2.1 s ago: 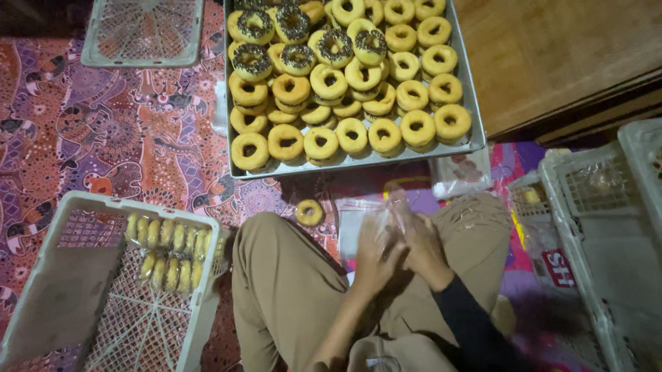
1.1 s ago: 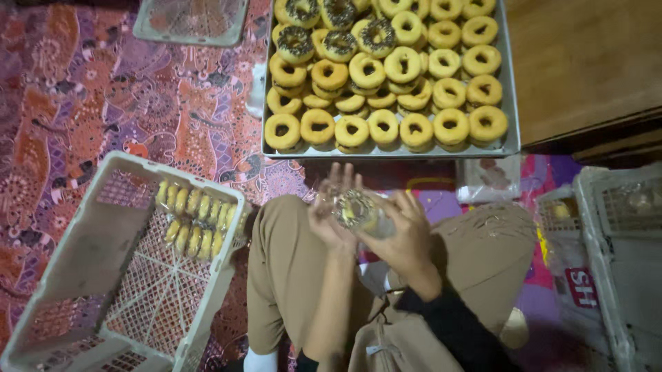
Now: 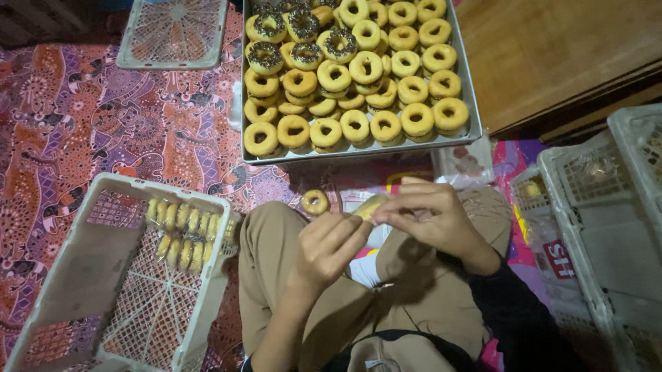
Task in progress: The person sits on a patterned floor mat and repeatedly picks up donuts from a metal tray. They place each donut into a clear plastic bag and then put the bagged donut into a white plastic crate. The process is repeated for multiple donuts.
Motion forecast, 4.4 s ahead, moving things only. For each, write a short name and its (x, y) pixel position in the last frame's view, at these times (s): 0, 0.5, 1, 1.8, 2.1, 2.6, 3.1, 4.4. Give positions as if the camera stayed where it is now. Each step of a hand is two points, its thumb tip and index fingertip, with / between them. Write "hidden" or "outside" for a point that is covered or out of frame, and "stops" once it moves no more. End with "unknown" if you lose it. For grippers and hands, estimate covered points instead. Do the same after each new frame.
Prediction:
chocolate sprinkle donut: (370, 209) (358, 217) (310, 216) (317, 203) (308, 204) stops
chocolate sprinkle donut: (339, 45) (339, 45) (339, 45) (339, 45) (339, 45) (339, 45) (339, 45) (374, 258)
clear plastic bag: (370, 211) (358, 218) (310, 216) (317, 203) (308, 204) stops
clear plastic bag: hidden hidden hidden (355, 218) (360, 209) (360, 208) (278, 206) (372, 250)
left hand: (364, 238)/(367, 222) (353, 228)/(349, 223) (283, 206)/(282, 207) (319, 202)/(302, 187) (364, 213)/(362, 213) (366, 206)/(338, 183) (250, 198)/(264, 186) (353, 246)/(350, 234)
right hand: (382, 218)/(380, 211) (432, 185)/(428, 167) (337, 214)/(333, 214) (362, 227)/(361, 213) (372, 229)/(363, 225) (363, 224)/(373, 185) (328, 60)/(355, 33) (388, 227)/(382, 215)

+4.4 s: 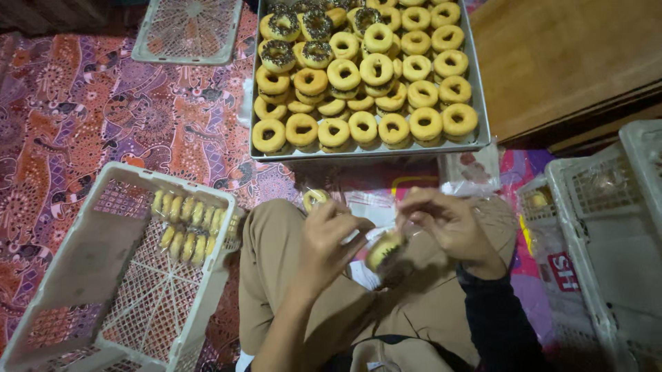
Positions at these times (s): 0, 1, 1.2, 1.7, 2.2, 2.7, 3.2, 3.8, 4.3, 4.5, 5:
donut in clear wrapper: hidden hidden hidden hidden (302, 233) (168, 241) (136, 219) (127, 224) stops
chocolate sprinkle donut: (316, 199) (316, 199) (316, 199) (309, 209) (300, 221) (173, 232) (145, 222) (137, 227) (137, 227) (137, 227) (143, 229)
chocolate sprinkle donut: (386, 251) (341, 224) (309, 240) (323, 198) (297, 207) (169, 224) (153, 222) (146, 230) (146, 230) (146, 230) (152, 232)
clear plastic bag: (316, 199) (316, 199) (316, 199) (309, 209) (300, 221) (173, 232) (145, 222) (137, 227) stops
clear plastic bag: (384, 243) (340, 213) (309, 239) (322, 198) (295, 206) (167, 225) (153, 222) (146, 230) stops
left hand: (365, 239)/(363, 227) (312, 195)/(311, 198) (289, 234)/(287, 236) (320, 201)/(304, 186) (313, 245)/(288, 204) (193, 240)/(163, 231) (167, 212)/(131, 213) (179, 238)/(148, 253) (177, 242)/(148, 251) (175, 242)/(150, 247) (134, 235)/(127, 236)
right hand: (401, 221)/(396, 209) (358, 204)/(359, 203) (329, 239)/(328, 247) (328, 208)/(334, 213) (308, 240)/(316, 198) (302, 246)/(294, 210) (361, 231)/(357, 220) (354, 242)/(347, 232) (355, 255)/(348, 240) (357, 255)/(349, 240) (366, 253)/(358, 240)

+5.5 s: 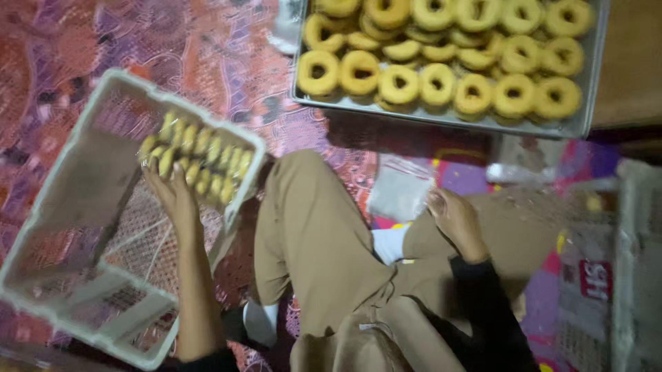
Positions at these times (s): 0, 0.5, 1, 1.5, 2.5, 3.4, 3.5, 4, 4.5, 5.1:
yellow donut with sprinkled side: (472, 94) (472, 94) (472, 94) (472, 94) (491, 106) (430, 200) (443, 206) (526, 230) (518, 260) (376, 223)
clear plastic bag: hidden (414, 194) (435, 226) (464, 205) (390, 177) (461, 219) (470, 220) (589, 271) (602, 310) (385, 218)
left hand: (180, 167)/(151, 158) (413, 209)/(389, 179) (435, 191)/(434, 190) (450, 214)/(454, 206) (367, 162)/(378, 160) (433, 202)/(414, 147) (430, 203)/(417, 162) (491, 241)/(497, 236) (470, 253)/(493, 256) (347, 171)/(345, 172)
right hand: (430, 201)/(434, 193) (416, 188)/(417, 188) (451, 215)/(438, 207) (439, 230)/(442, 195) (492, 121)/(521, 99) (464, 229)/(474, 205) (482, 216)/(489, 205) (554, 245)/(533, 226) (588, 161)/(592, 154) (395, 177)/(394, 183)

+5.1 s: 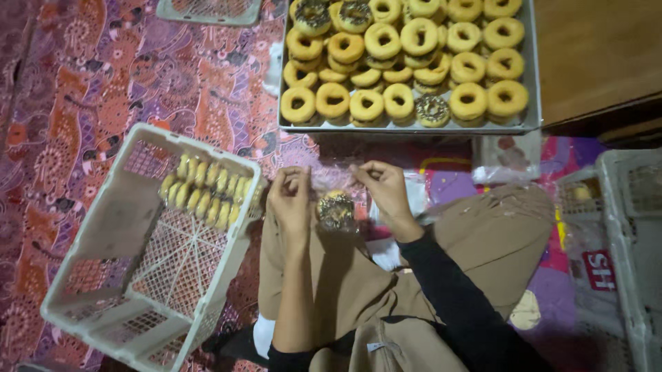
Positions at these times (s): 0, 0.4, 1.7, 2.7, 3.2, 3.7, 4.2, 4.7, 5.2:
yellow donut with sprinkled side: (335, 210) (318, 212) (343, 171) stops
yellow donut with sprinkled side: (468, 100) (468, 100) (468, 100) (467, 80) (380, 173) (403, 199) (429, 181) (402, 207) (324, 198)
clear plastic bag: (334, 199) (318, 212) (343, 171) stops
clear plastic bag: hidden hidden (441, 202) (348, 175) (377, 172) (398, 196) (427, 186) (401, 200) (324, 197)
left hand: (305, 168)/(304, 170) (298, 212)/(294, 219) (426, 218)/(427, 210) (324, 163)/(339, 160) (342, 167)/(358, 138) (381, 169)/(392, 154) (422, 201)/(418, 192) (378, 177)/(379, 173) (310, 198)/(307, 199)
right hand: (354, 172)/(354, 177) (342, 207)/(341, 213) (417, 211)/(414, 190) (445, 95)/(475, 73) (384, 199)/(401, 158) (404, 201)/(400, 183) (430, 213)/(429, 201) (471, 189)/(469, 169) (346, 202)/(345, 208)

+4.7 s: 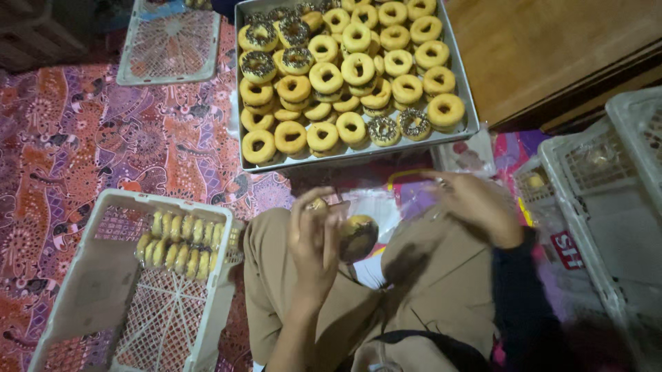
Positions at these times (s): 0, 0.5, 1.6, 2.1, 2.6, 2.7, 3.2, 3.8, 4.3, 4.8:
yellow donut with sprinkled side: (357, 236) (298, 235) (316, 200) stops
yellow donut with sprinkled side: (445, 111) (445, 111) (445, 111) (445, 111) (445, 111) (445, 111) (445, 111) (445, 111) (444, 107) (377, 214)
clear plastic bag: (354, 229) (298, 235) (316, 200) stops
clear plastic bag: hidden hidden (410, 202) (424, 232) (392, 225) (394, 224) (388, 230) (435, 185) (327, 191) (335, 195)
left hand: (332, 210)/(332, 206) (285, 237)/(281, 239) (341, 200)/(331, 184) (409, 227)/(414, 214) (384, 198)/(403, 205) (384, 201)/(400, 208) (387, 214)/(391, 223) (426, 229)/(433, 199) (301, 179)/(309, 176) (309, 186)/(323, 176)
right hand: (431, 206)/(427, 187) (321, 235)/(321, 242) (414, 201)/(417, 187) (426, 208)/(426, 186) (390, 237)/(394, 221) (401, 232)/(405, 217) (393, 238)/(394, 225) (399, 188)/(418, 144) (427, 118)/(454, 106) (389, 239)/(397, 196)

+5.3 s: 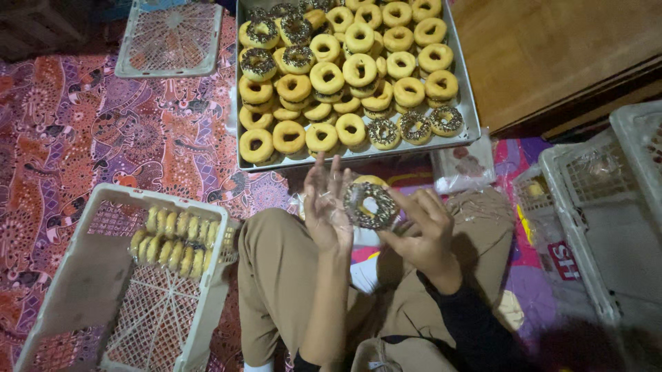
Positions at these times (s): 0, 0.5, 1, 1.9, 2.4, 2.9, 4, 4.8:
yellow donut with sprinkled side: (312, 196) (312, 196) (312, 196) (312, 196) (312, 196) (312, 196) hidden (313, 212)
yellow donut with sprinkled side: (371, 204) (378, 203) (380, 201) (374, 222) (392, 213) (336, 248) (319, 197) (310, 200)
clear plastic bag: (312, 196) (312, 196) (312, 196) (312, 196) (312, 196) (312, 196) hidden (313, 212)
clear plastic bag: (331, 200) (335, 201) (335, 199) (362, 220) (386, 218) (334, 239) (320, 198) (312, 201)
left hand: (310, 188)/(317, 165) (305, 193)/(310, 173) (310, 195)/(316, 178) (351, 217)/(335, 191) (382, 235)/(377, 224) (312, 210)/(311, 205) (308, 188)/(296, 193) (317, 204)/(301, 200)
right hand: (379, 229)/(388, 190) (389, 229)/(396, 184) (390, 227)/(397, 183) (378, 239)/(376, 226) (390, 246)/(390, 229) (389, 225)/(378, 180) (323, 193)/(328, 200) (314, 212)/(320, 206)

